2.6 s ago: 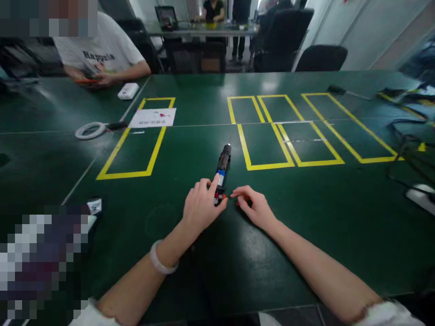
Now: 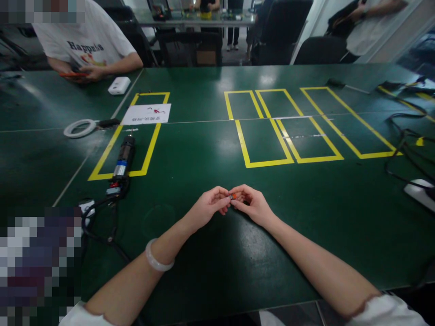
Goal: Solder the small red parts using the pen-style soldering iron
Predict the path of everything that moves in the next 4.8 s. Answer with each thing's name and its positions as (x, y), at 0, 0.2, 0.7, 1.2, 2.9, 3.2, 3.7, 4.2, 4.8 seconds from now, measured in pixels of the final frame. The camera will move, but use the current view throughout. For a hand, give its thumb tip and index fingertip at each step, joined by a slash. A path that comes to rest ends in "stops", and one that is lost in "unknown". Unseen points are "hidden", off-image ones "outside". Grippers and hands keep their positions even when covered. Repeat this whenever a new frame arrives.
black pen-style electric tool with blue label: (122, 164) (122, 164) (122, 164) (122, 164) (133, 165) (176, 167) (223, 173) (224, 173) (208, 172)
small red part: (232, 196) (232, 197) (231, 197) (231, 197) (229, 196) (230, 196) (234, 194) (231, 194) (209, 196)
left hand: (232, 200)/(230, 199) (231, 201)/(234, 197) (229, 198)/(231, 195) (230, 199)/(227, 195) (147, 190)/(137, 178) (187, 195)/(175, 173) (230, 207)/(222, 178) (233, 202)/(222, 177) (211, 197)/(204, 175)
right hand: (231, 203)/(230, 195) (230, 204)/(229, 195) (232, 202)/(228, 194) (231, 202)/(232, 195) (233, 200)/(231, 196) (232, 200)/(231, 196) (235, 198)/(234, 195) (238, 196)/(232, 191) (239, 194)/(234, 191)

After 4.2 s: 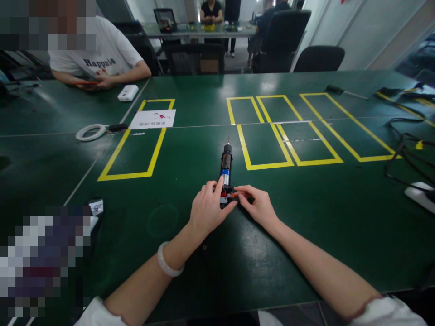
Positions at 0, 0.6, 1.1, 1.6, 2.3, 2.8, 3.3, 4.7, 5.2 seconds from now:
black pen-style electric tool with blue label: (226, 173) (212, 172) (144, 165) (127, 165) (128, 166) (128, 166) (128, 166) hidden (156, 166)
small red part: (232, 195) (212, 196) (144, 187) (131, 185) (225, 197) (231, 199) stops
left hand: (234, 202)/(224, 178) (214, 197)/(207, 176) (148, 188)/(139, 174) (136, 188)/(126, 183) (224, 191)/(229, 185) (229, 195)/(229, 199) (231, 202)/(228, 195) unknown
right hand: (240, 197)/(233, 192) (240, 195)/(235, 192) (240, 196)/(234, 196) (239, 196)/(234, 197) (236, 199)/(232, 197) (232, 204)/(232, 198) stops

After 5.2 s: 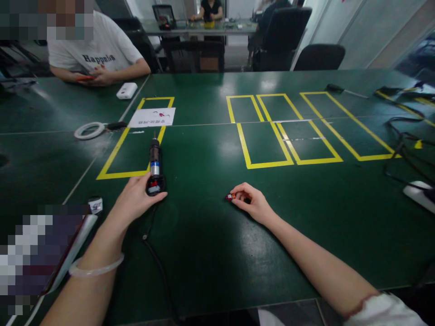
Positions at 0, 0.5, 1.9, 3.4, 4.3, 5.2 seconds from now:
black pen-style electric tool with blue label: (155, 165) (218, 170) (225, 170) (130, 164) stops
small red part: (230, 197) (235, 192) (227, 194) (146, 173) (231, 198) (230, 198)
left hand: (165, 192)/(155, 176) (225, 203)/(216, 177) (228, 196)/(222, 174) (153, 176)/(149, 173) (229, 197)/(229, 201) (231, 204)/(228, 198)
right hand: (233, 201)/(232, 195) (237, 196)/(236, 190) (243, 192)/(238, 191) (240, 194)/(235, 195) (231, 203)/(232, 199) (231, 202)/(231, 198)

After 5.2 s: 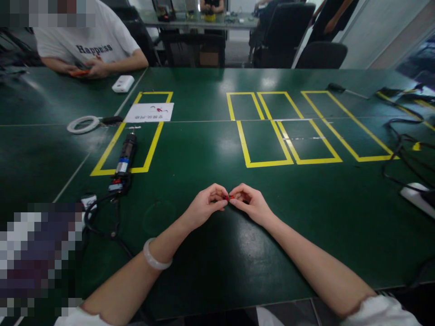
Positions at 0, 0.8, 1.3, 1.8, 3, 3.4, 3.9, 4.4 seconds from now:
black pen-style electric tool with blue label: (124, 161) (124, 161) hidden hidden (219, 172) (219, 172) (218, 170) (186, 163)
small red part: (228, 197) (229, 197) (229, 197) (228, 197) (233, 193) (229, 193) (225, 193) (183, 187)

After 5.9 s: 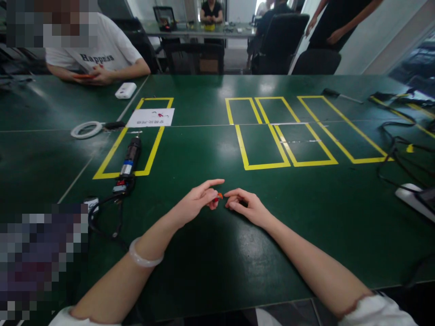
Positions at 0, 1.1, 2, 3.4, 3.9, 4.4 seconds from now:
black pen-style electric tool with blue label: (128, 164) (128, 164) (128, 164) (197, 170) (224, 175) (223, 174)
small red part: (218, 197) (226, 201) (227, 202) (228, 197) (235, 194) (232, 193)
left hand: (219, 191)/(224, 183) (225, 204)/(225, 201) (223, 204)/(223, 199) (204, 200)/(197, 175) (229, 207)/(225, 180) (231, 204)/(224, 179)
right hand: (229, 205)/(225, 198) (229, 203)/(228, 198) (227, 206)/(228, 201) (230, 201)/(230, 196) (235, 197)/(234, 194) (238, 195)/(233, 195)

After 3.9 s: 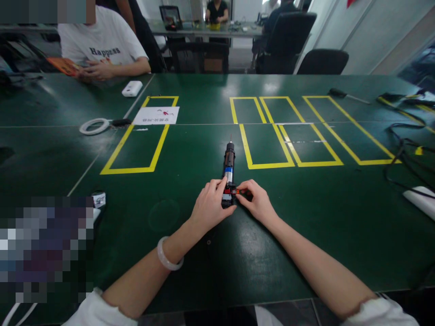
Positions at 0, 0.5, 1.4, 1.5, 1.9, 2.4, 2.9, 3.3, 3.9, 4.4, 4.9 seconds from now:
black pen-style electric tool with blue label: (228, 172) (228, 171) (221, 168) (213, 167) (165, 161) (143, 158) stops
small red part: (238, 192) (235, 192) (217, 193) (209, 191) (164, 183) (144, 178) (157, 169) (227, 195) (233, 196) stops
left hand: (232, 205)/(228, 178) (234, 202)/(227, 177) (219, 195)/(214, 173) (211, 193)/(206, 172) (168, 183)/(157, 168) (147, 178)/(136, 167) (163, 172)/(160, 171) (230, 192)/(233, 186) (232, 197)/(232, 198) stops
right hand: (238, 195)/(237, 192) (241, 194)/(236, 194) (239, 198)/(231, 197) (240, 198)/(231, 197) (239, 197)/(231, 198) (238, 198)/(231, 198) (238, 198)/(230, 199) (233, 204)/(229, 195) (232, 202)/(231, 195) stops

